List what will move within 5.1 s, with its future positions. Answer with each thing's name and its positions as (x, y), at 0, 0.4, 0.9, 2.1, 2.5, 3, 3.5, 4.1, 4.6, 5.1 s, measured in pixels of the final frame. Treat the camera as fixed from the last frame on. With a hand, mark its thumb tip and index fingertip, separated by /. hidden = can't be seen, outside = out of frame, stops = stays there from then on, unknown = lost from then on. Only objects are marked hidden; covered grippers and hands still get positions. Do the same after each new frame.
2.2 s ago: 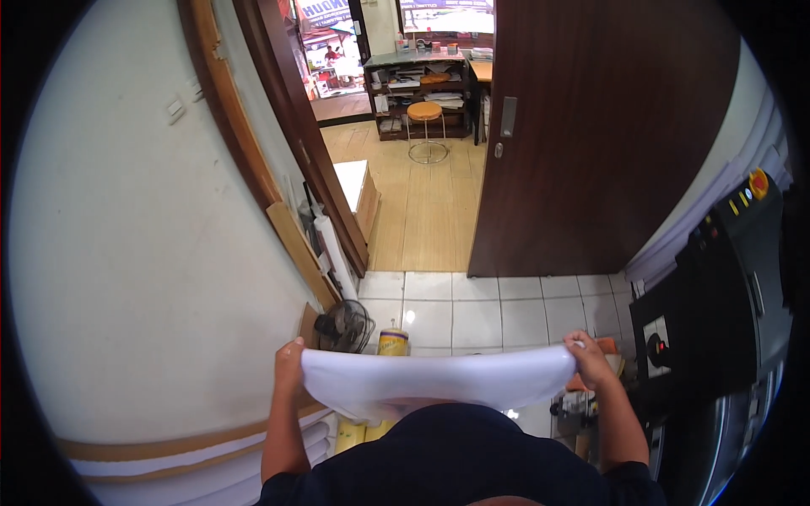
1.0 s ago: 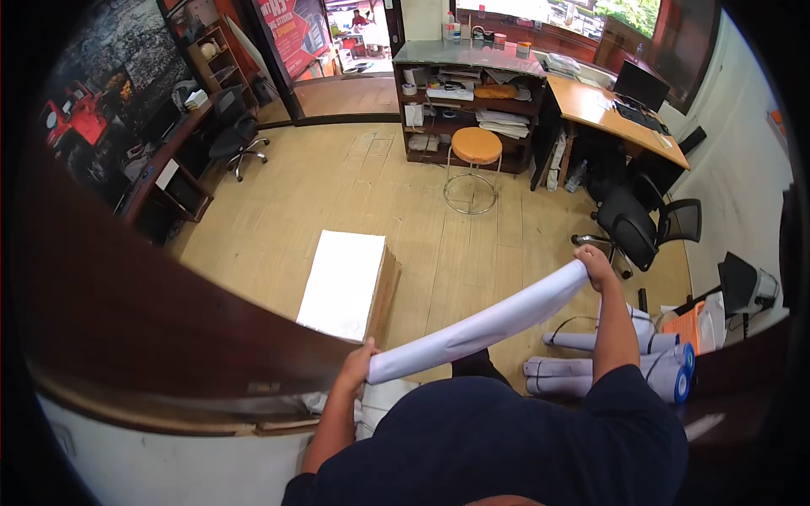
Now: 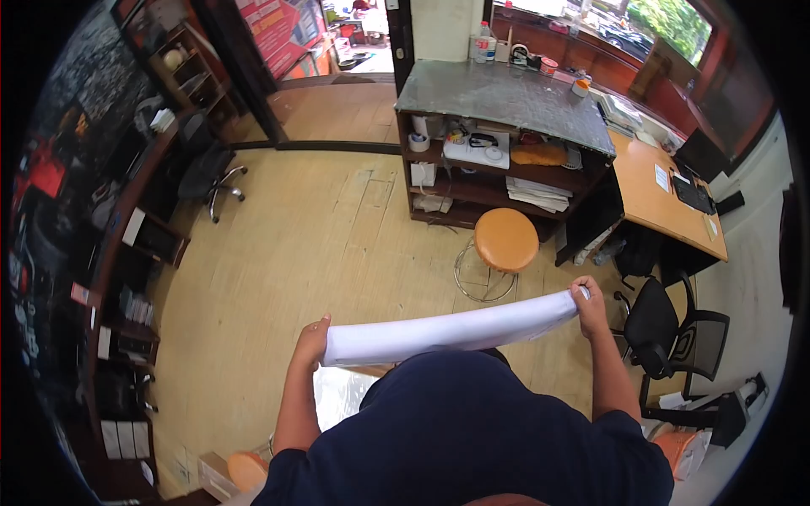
rolled white banner with green and pink print: (456, 331) (427, 236) (409, 153) (381, 135) (400, 124) (460, 117) (473, 103) (464, 99) (470, 100) (470, 100)
black plastic tie strap: (443, 226) (443, 226) (443, 226) (443, 226) (443, 226) (443, 226) (443, 226) (443, 226) (444, 211) (455, 135)
left hand: (324, 316)/(330, 327) (300, 221)/(303, 226) (291, 178)/(296, 189) (303, 122)/(305, 130) (318, 123)/(314, 135) (389, 99)/(385, 100) (409, 98)/(401, 97) (406, 99)/(413, 86) (385, 126)/(389, 132) (422, 130)/(433, 125)
right hand: (570, 289)/(572, 291) (537, 205)/(538, 207) (486, 114)/(489, 116) (463, 116)/(471, 121) (475, 100)/(481, 104) (537, 110)/(540, 126) (549, 123)/(557, 131) (428, 184)/(426, 192) (444, 201)/(449, 203) (482, 156)/(489, 161)

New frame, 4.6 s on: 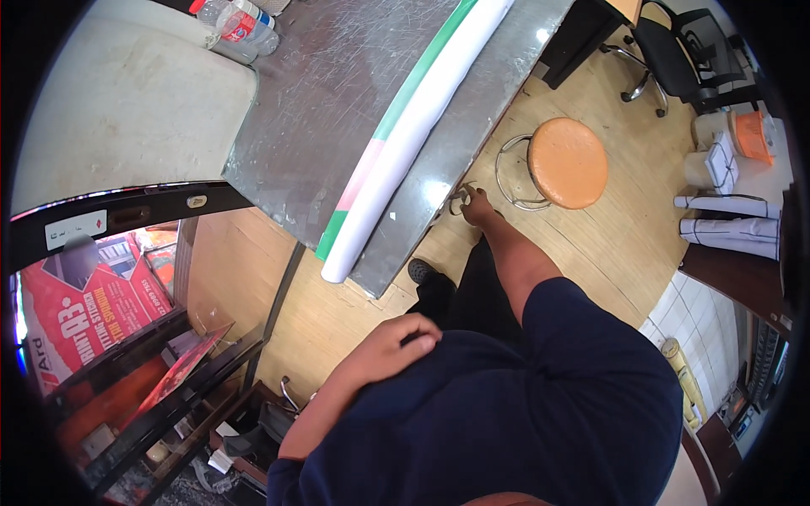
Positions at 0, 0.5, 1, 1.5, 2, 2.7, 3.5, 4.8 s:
rolled white banner with green and pink print: (411, 133) (411, 133) (414, 101) (394, 81) (394, 89) (397, 119) (406, 141) (406, 141)
black plastic tie strap: (461, 199) (461, 192) (461, 192) (443, 207) (463, 239) (348, 383) (337, 394) (275, 475)
left hand: (430, 339)/(436, 326) (450, 263)/(447, 238) (381, 197)/(370, 166) (338, 170)/(326, 154) (361, 186)/(328, 146) (351, 240)/(326, 211) (398, 294)/(385, 256) (372, 352)/(371, 345)
right hand: (465, 203)/(464, 194) (488, 149)/(497, 139) (466, 202)/(474, 186) (438, 235)/(436, 212) (499, 271)/(503, 265) (426, 275)/(409, 250) (423, 299)/(413, 281) (410, 360)/(402, 340)

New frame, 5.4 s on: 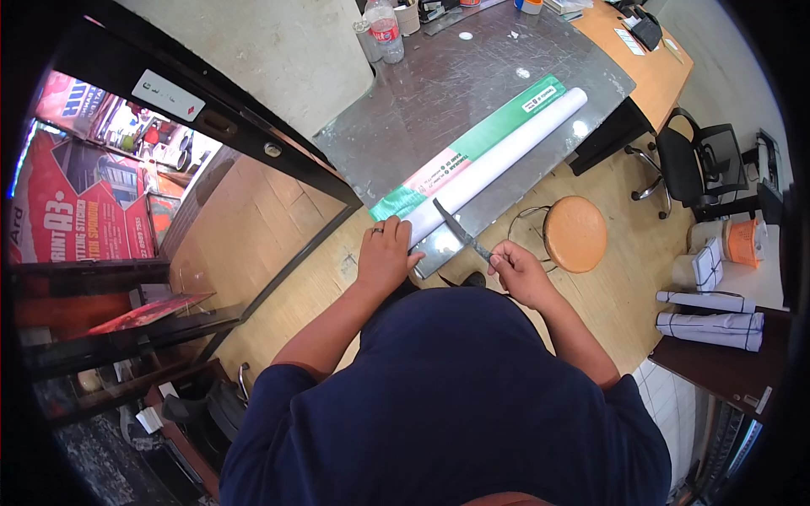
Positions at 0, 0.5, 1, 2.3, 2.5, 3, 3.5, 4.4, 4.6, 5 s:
rolled white banner with green and pink print: (487, 167) (466, 143) (475, 149) (477, 147) (477, 143) (473, 156) (471, 162) (474, 157) stops
black plastic tie strap: (471, 243) (485, 246) (454, 244) (415, 199) (406, 193) (403, 187) (426, 212) (411, 225) stops
left hand: (420, 253)/(407, 227) (389, 208)/(388, 196) (404, 223)/(391, 203) (401, 211)/(404, 196) (404, 204)/(405, 201) (413, 204)/(418, 204) (415, 195)/(425, 200) (414, 202)/(421, 194) (415, 203)/(421, 199) (413, 203)/(418, 202)
right hand: (491, 260)/(492, 265) (488, 264)/(486, 265) (462, 253)/(460, 249) (411, 206)/(410, 192) (400, 196)/(403, 183) (396, 184)/(404, 176) (425, 191)/(431, 192) (428, 198)/(428, 196) (433, 197)/(430, 195) (434, 217)/(440, 202)

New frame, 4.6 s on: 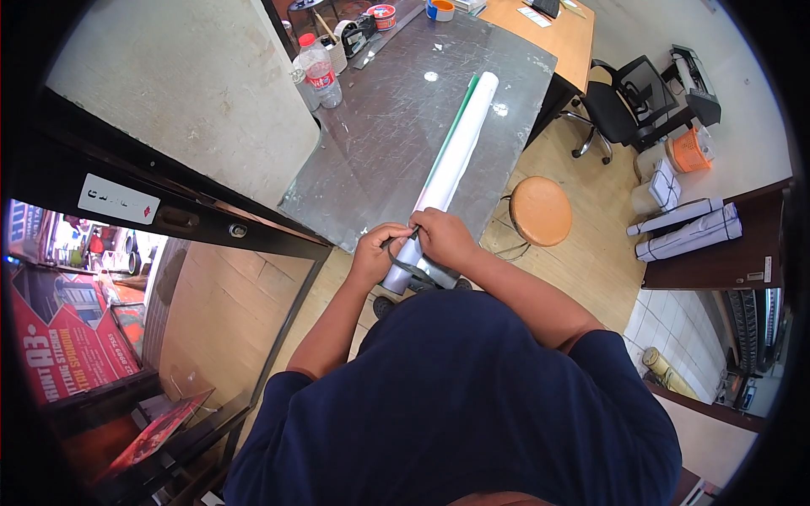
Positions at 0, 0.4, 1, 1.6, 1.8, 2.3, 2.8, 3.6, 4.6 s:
black plastic tie strap: (405, 263) (403, 259) (406, 255) (421, 233) (421, 241) (424, 236) (425, 222) (430, 234) (405, 231)
left hand: (403, 240)/(408, 234) (401, 241)/(405, 237) (409, 239)/(407, 235) (382, 226)/(384, 228) (399, 239)/(402, 218) (404, 234)/(402, 233) (397, 226)/(403, 238) (417, 242)/(414, 243) (411, 240)/(390, 212)
right hand: (420, 228)/(416, 227) (427, 247)/(427, 231) (428, 241)/(426, 232) (442, 236)/(448, 235) (430, 225)/(431, 230) (431, 218)/(432, 225) (426, 227)/(427, 231) (427, 235)/(429, 222) (421, 240)/(419, 235)

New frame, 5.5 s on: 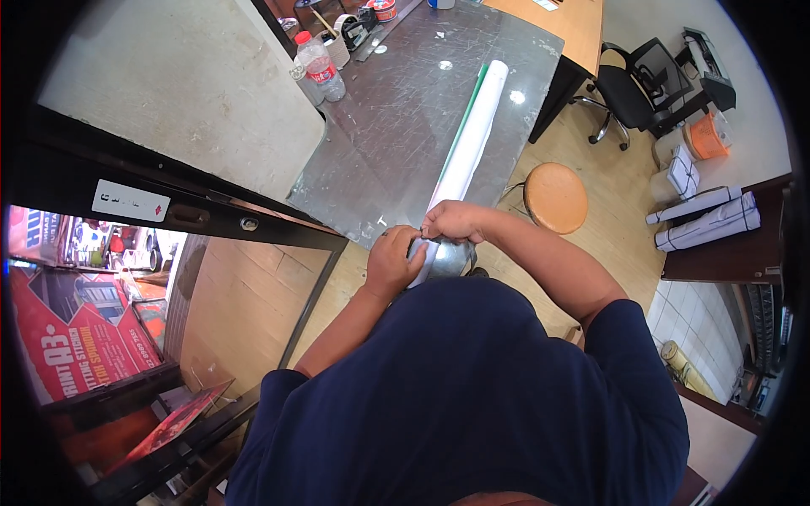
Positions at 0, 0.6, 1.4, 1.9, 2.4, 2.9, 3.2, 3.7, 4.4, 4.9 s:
rolled white banner with green and pink print: (458, 171) (459, 169) (474, 172) (464, 169) (456, 168) (450, 166) (459, 161) (439, 187) (440, 159) (440, 159)
black plastic tie strap: (420, 238) (428, 234) (440, 231) (409, 226) (403, 229) (390, 215) (428, 220) (425, 224) (453, 191) (479, 161)
cream utility knife: (324, 23) (324, 23) (324, 23) (324, 23) (324, 23) (324, 23) (324, 23) (320, 22) (484, 140) (620, 166)
left hand: (422, 242)/(417, 237) (422, 244)/(416, 244) (438, 233)/(435, 227) (415, 231)/(408, 230) (404, 226)/(400, 225) (393, 227)/(386, 221) (408, 233)/(395, 218) (423, 231)/(419, 215) (460, 223)/(460, 215) (326, 164)/(342, 171)
right hand: (427, 238)/(426, 240) (436, 228)/(442, 225) (446, 229)/(448, 225) (427, 228)/(424, 224) (414, 233)/(406, 219) (392, 224)/(391, 211) (408, 187)/(411, 173) (324, 33)/(328, 28) (464, 163)/(463, 167) (610, 182)/(607, 172)

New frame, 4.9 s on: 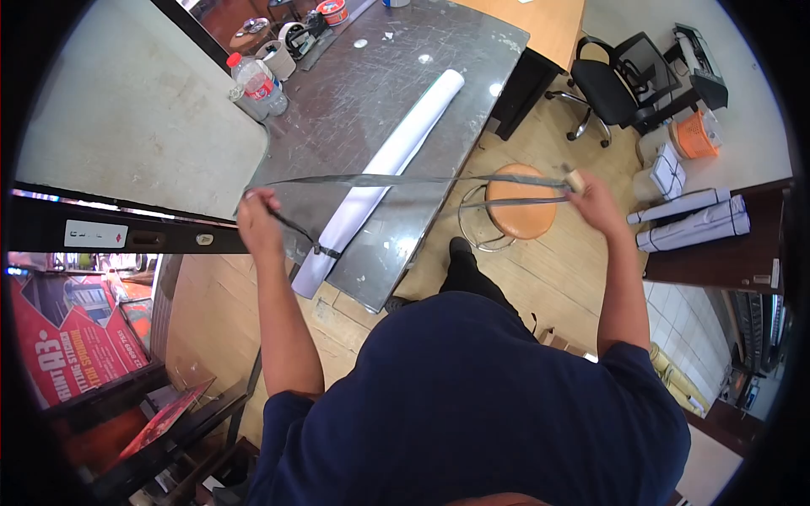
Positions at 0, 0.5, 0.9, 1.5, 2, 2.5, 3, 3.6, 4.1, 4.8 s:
black plastic tie strap: (405, 180) (399, 91) (445, 76) (437, 47) (445, 48) (467, 69) (427, 80) (414, 81) (429, 93) (442, 90)
cream utility knife: (573, 180) outside outside (516, 60) (500, 84) (493, 53) (467, 25) (484, 43) (468, 38) (493, 39)
left hand: (256, 190)/(274, 193) (233, 225)/(217, 220) (441, 42)/(436, 55) (433, 16)/(434, 35) (443, 25)/(439, 40) (466, 83)/(462, 94) (456, 74)/(443, 80) (434, 91)/(440, 110) (425, 96)/(438, 112) (446, 93)/(450, 116)
right hand: (566, 195)/(564, 184) (524, 4)/outside (456, 26)/(449, 12) (497, 100)/(484, 81) (485, 113)/(480, 109) (483, 87)/(467, 66) (484, 85)/(449, 58) (498, 101)/(462, 72) (493, 101)/(454, 76) (504, 88)/(471, 73)

